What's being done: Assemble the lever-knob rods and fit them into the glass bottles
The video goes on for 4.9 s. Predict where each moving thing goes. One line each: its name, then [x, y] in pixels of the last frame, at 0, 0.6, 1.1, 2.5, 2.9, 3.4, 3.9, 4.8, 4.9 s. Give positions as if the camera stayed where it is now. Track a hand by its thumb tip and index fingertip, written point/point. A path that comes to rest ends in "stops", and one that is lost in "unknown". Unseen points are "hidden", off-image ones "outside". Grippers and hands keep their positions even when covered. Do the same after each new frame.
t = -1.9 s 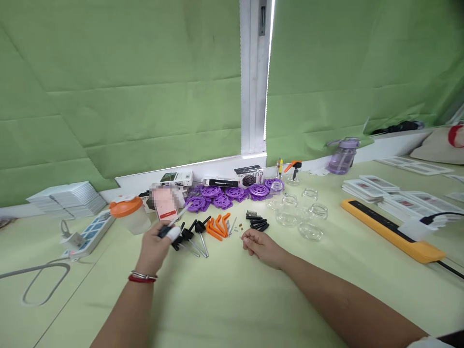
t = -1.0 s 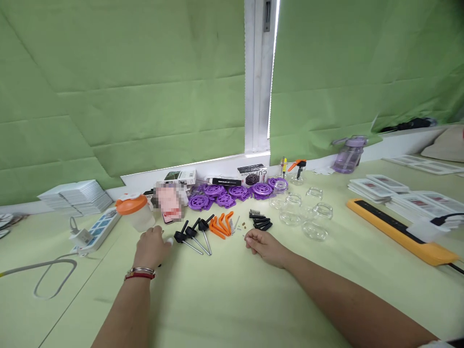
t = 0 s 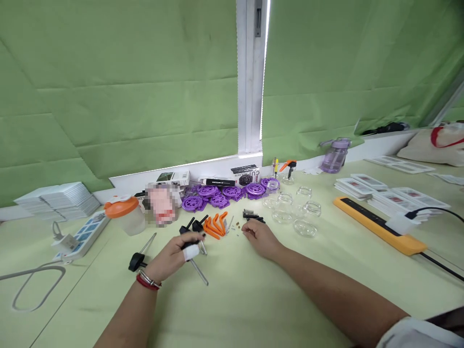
black lever-knob with metal rod: [192, 261] [206, 283] [208, 270] [218, 255] stops
left hand: [200, 248]/[202, 241] [200, 309]/[205, 281] [213, 286]/[210, 280] [222, 265]/[217, 260] stops
right hand: [246, 232]/[242, 234] [241, 226]/[239, 230] [242, 229]/[240, 231] [244, 245]/[245, 243] stops

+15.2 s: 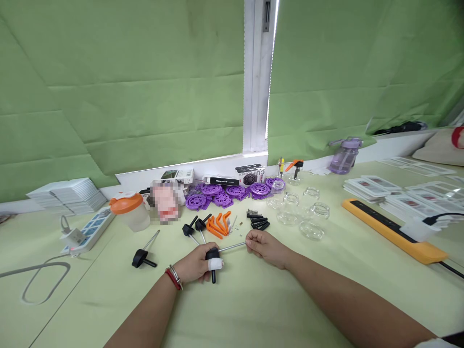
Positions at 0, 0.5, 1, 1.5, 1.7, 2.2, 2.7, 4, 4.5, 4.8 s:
black lever-knob with metal rod: [220, 252] [220, 252] [220, 252] [220, 252] [219, 253] [192, 233] [163, 246] [157, 248] stops
black lever-knob with metal rod: [190, 232] [190, 232] [190, 232] [190, 232] [190, 232] [190, 232] [190, 232] [198, 260] [219, 263] [217, 263]
left hand: [225, 262]/[219, 259] [225, 262]/[219, 259] [225, 262]/[219, 259] [225, 262]/[220, 259] [225, 262]/[219, 260] [201, 237]/[197, 233] [167, 244]/[160, 246] [190, 264]/[200, 259] [220, 251]/[220, 262] [224, 270]/[219, 263]
right hand: [246, 241]/[249, 246] [246, 239]/[249, 246] [246, 243]/[246, 245] [246, 242]/[248, 246] [245, 242]/[247, 246] [246, 242]/[243, 241] [245, 243]/[245, 246] [249, 227]/[242, 226] [244, 223]/[243, 228] [244, 220]/[241, 223]

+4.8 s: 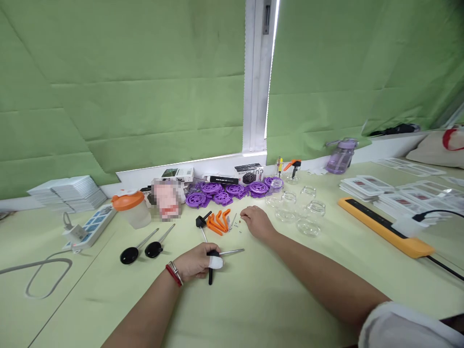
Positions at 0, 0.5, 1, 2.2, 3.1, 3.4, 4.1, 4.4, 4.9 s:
black lever-knob with metal rod: [218, 257] [220, 251] [220, 250] [221, 251] [221, 250] [221, 250] [223, 243] [222, 239] [221, 240]
left hand: [224, 264]/[219, 258] [221, 257]/[220, 254] [222, 257]/[222, 254] [222, 257]/[222, 255] [221, 257]/[222, 255] [221, 257]/[222, 254] [224, 249]/[224, 247] [224, 243]/[222, 241] [224, 256]/[221, 244]
right hand: [244, 217]/[241, 220] [243, 240]/[244, 239] [244, 240]/[245, 238] [245, 239]/[247, 243] [243, 234]/[247, 244] [244, 238]/[246, 240] [245, 231]/[249, 236] [242, 227]/[246, 231] [244, 228]/[246, 232]

